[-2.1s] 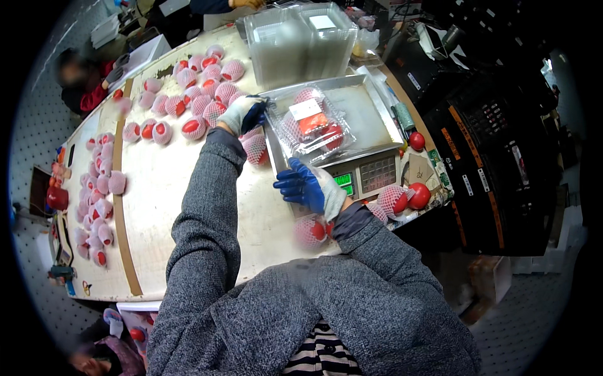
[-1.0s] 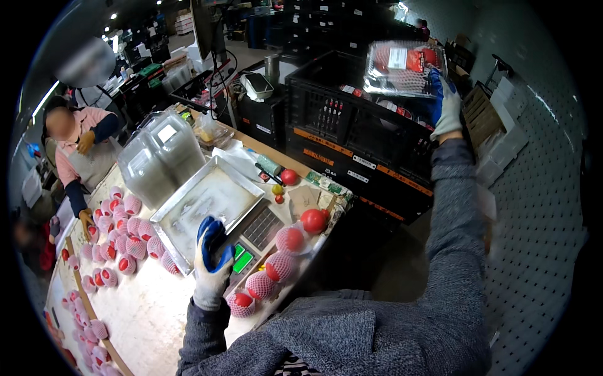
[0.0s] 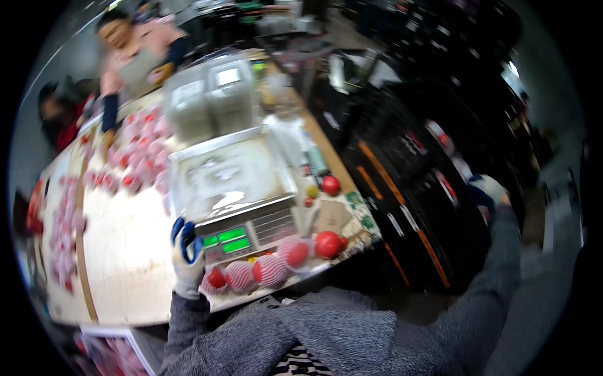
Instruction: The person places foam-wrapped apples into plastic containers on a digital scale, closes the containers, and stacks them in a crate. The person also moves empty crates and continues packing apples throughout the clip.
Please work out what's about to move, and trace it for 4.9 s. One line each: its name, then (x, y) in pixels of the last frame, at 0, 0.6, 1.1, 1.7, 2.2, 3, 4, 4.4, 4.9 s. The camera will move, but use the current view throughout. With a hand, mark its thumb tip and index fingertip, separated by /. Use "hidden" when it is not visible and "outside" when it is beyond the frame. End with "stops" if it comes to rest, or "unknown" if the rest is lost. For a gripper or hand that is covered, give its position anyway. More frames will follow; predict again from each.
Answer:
clear plastic clamshell container: hidden (212, 85) (209, 85) (205, 166) (216, 180) stops
apple in pink foam net: hidden hidden (59, 260) (59, 260) (59, 260) (100, 234) (113, 277) (121, 294) (176, 278)
apple in pink foam net: (111, 184) (111, 184) (111, 184) (111, 184) (111, 184) (111, 184) (186, 179) (190, 191) (177, 188)
left hand: (196, 242)/(189, 225) (181, 292)/(175, 294) (183, 294)/(179, 296) (180, 291)/(178, 293) (140, 247)/(117, 243) (126, 210)/(115, 192) (180, 190)/(179, 151) (192, 187)/(191, 164) (151, 236)/(148, 222)
right hand: (477, 178)/(474, 176) (235, 84)/(230, 75) (212, 89)/(216, 85) (214, 168)/(208, 161) (176, 272)/(162, 253) (162, 223)/(159, 227) (155, 275)/(160, 272) (162, 301)/(165, 289) (272, 244)/(260, 235)

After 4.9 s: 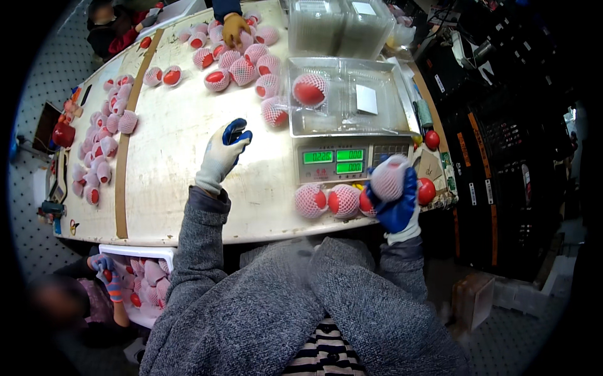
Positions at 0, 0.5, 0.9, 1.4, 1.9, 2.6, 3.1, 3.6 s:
apple in pink foam net: (389, 179) (379, 120) (317, 64) (298, 63) (286, 51) (287, 36) (291, 44) (279, 31)
apple in pink foam net: (309, 90) (309, 90) (321, 99) (313, 98) stops
apple in pink foam net: (228, 61) (228, 61) (228, 61) (228, 61) (228, 61) (228, 68) (227, 82) (229, 85)
left hand: (249, 138)/(244, 123) (316, 112)/(302, 72) (340, 136)/(343, 117) (326, 144)/(324, 120) (232, 88)/(213, 70) (238, 64)/(228, 58) (239, 74)/(232, 69) (230, 58)/(231, 43)
right hand: (412, 172)/(387, 162) (399, 127)/(388, 116) (325, 73)/(340, 52) (321, 84)/(333, 62) (324, 86)/(332, 62) (318, 89)/(330, 63) stops

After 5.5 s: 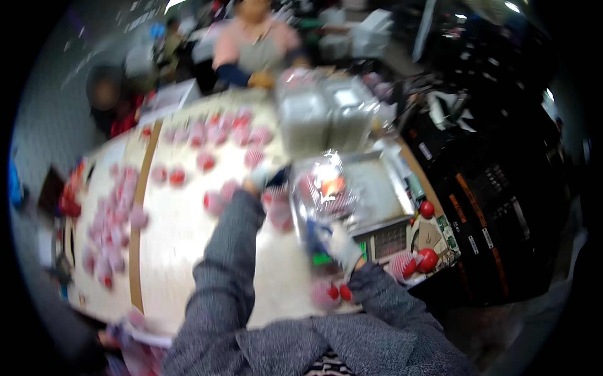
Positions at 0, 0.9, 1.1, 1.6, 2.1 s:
clear plastic clamshell container: (325, 191) (359, 201) (427, 207) (549, 202) hidden
apple in pink foam net: (313, 180) (349, 179) (430, 190) hidden hidden
apple in pink foam net: (320, 207) (346, 213) (420, 227) hidden hidden
left hand: (283, 168)/(286, 164) (313, 219)/(316, 203) (388, 259)/(391, 225) (289, 265)/(284, 249) (283, 298)/(281, 289)
right hand: (312, 230)/(310, 226) (381, 237)/(359, 229) (456, 241)/(444, 222) (566, 211)/(568, 211) (536, 255)/(535, 257)

